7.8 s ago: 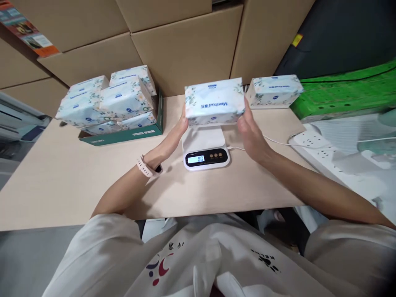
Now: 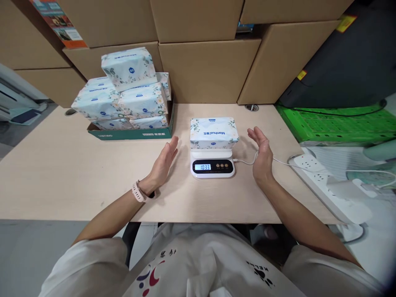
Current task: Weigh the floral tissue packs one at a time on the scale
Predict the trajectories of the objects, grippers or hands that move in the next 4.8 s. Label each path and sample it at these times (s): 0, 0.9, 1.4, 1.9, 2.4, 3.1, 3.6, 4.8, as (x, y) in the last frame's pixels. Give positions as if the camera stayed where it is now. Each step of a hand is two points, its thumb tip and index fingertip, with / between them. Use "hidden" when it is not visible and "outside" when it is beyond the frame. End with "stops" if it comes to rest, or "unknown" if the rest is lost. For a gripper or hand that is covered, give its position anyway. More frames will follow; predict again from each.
floral tissue pack: (213, 133) (213, 133) (211, 132) (132, 72) (131, 80) (139, 82) stops
floral tissue pack: (95, 102) (95, 102) (95, 102) (95, 102) (95, 102) (101, 111) (115, 111) (210, 133)
left hand: (168, 142)/(176, 135) (168, 139)/(183, 138) (183, 136)/(190, 127) (100, 71)/(96, 54) (62, 84)/(55, 81) (73, 106)/(88, 104) (45, 150)/(64, 101) (175, 125)/(171, 117)
right hand: (265, 140)/(254, 126) (253, 141)/(235, 133) (230, 140)/(230, 125) (148, 71)/(155, 58) (152, 84)/(153, 81) (97, 133)/(114, 110) (158, 153)/(146, 115) (259, 141)/(253, 126)

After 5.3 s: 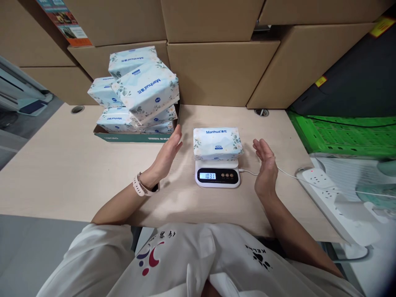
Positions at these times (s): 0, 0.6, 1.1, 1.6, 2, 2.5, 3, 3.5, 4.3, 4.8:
floral tissue pack: (147, 90) (147, 90) (147, 90) (147, 90) (147, 90) (147, 90) (147, 90) (147, 90) (150, 92) (217, 132)
floral tissue pack: (217, 143) (217, 143) (217, 143) (217, 143) (217, 143) (217, 143) (231, 135) (286, 132) (296, 125) (296, 125)
left hand: (178, 133)/(178, 122) (183, 135)/(182, 126) (183, 136)/(185, 128) (183, 137)/(186, 129) (184, 137)/(187, 132) (185, 138)/(190, 134) (210, 134)/(222, 127) (283, 125)/(277, 113) (117, 81)/(120, 80) (193, 134)/(189, 117)

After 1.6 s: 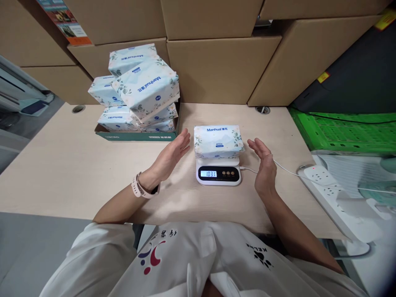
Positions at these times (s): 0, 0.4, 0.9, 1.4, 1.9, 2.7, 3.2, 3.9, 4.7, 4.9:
floral tissue pack: (147, 87) (147, 87) (147, 87) (147, 87) (147, 87) (150, 90) (218, 130) (221, 141) stops
floral tissue pack: (218, 141) (218, 141) (218, 141) (231, 133) (287, 129) (298, 121) stops
left hand: (184, 135)/(187, 127) (184, 135)/(188, 130) (185, 136)/(191, 132) (210, 131)/(223, 125) (284, 122)/(278, 110) (117, 79)/(120, 78) (194, 131)/(189, 115) (187, 130)/(187, 123) stops
right hand: (268, 155)/(255, 139) (264, 154)/(250, 138) (259, 152)/(246, 139) (261, 145)/(253, 130) (275, 136)/(296, 123) (178, 59)/(170, 68) (251, 136)/(236, 119) (266, 151)/(254, 135) (264, 152)/(250, 138) (263, 152)/(248, 138)

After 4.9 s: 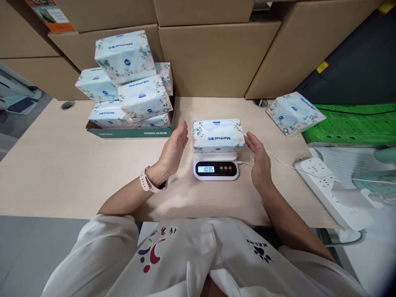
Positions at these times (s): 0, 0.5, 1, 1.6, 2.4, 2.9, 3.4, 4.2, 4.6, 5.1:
floral tissue pack: (218, 135) (218, 135) (231, 133) (272, 122) (268, 116) (260, 117) stops
floral tissue pack: (295, 113) (295, 113) (295, 113) (298, 107) (301, 114) (303, 118) stops
floral tissue pack: (145, 97) (145, 97) (145, 97) (145, 97) (145, 97) (145, 97) (159, 91) (218, 134) stops
left hand: (181, 125)/(184, 120) (184, 126)/(187, 120) (213, 124)/(212, 115) (253, 139)/(262, 103) (258, 130)/(263, 102) (108, 86)/(94, 69) (125, 98)/(134, 87) (195, 133)/(200, 122) unknown
right hand: (260, 145)/(245, 132) (257, 146)/(244, 132) (262, 145)/(255, 128) (293, 104)/(316, 92) unknown

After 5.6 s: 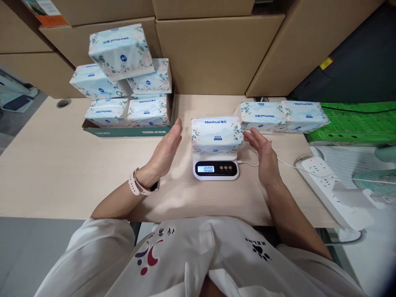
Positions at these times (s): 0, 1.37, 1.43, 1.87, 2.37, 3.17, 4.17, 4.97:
floral tissue pack: (217, 134) (217, 134) (217, 134) (217, 134) (217, 134) (264, 97) (320, 97) (320, 97)
left hand: (179, 122)/(179, 115) (181, 123)/(181, 116) (181, 123)/(181, 116) (133, 92)/(143, 92) (124, 101)/(129, 108) (256, 130)/(247, 95) (125, 98)/(131, 102) (130, 102)/(131, 101)
right hand: (269, 141)/(250, 127) (269, 142)/(251, 127) (270, 142)/(251, 127) (278, 133)/(253, 120) (160, 99)/(158, 103) (309, 106)/(301, 88) (205, 97)/(198, 91) (152, 105)/(159, 100)

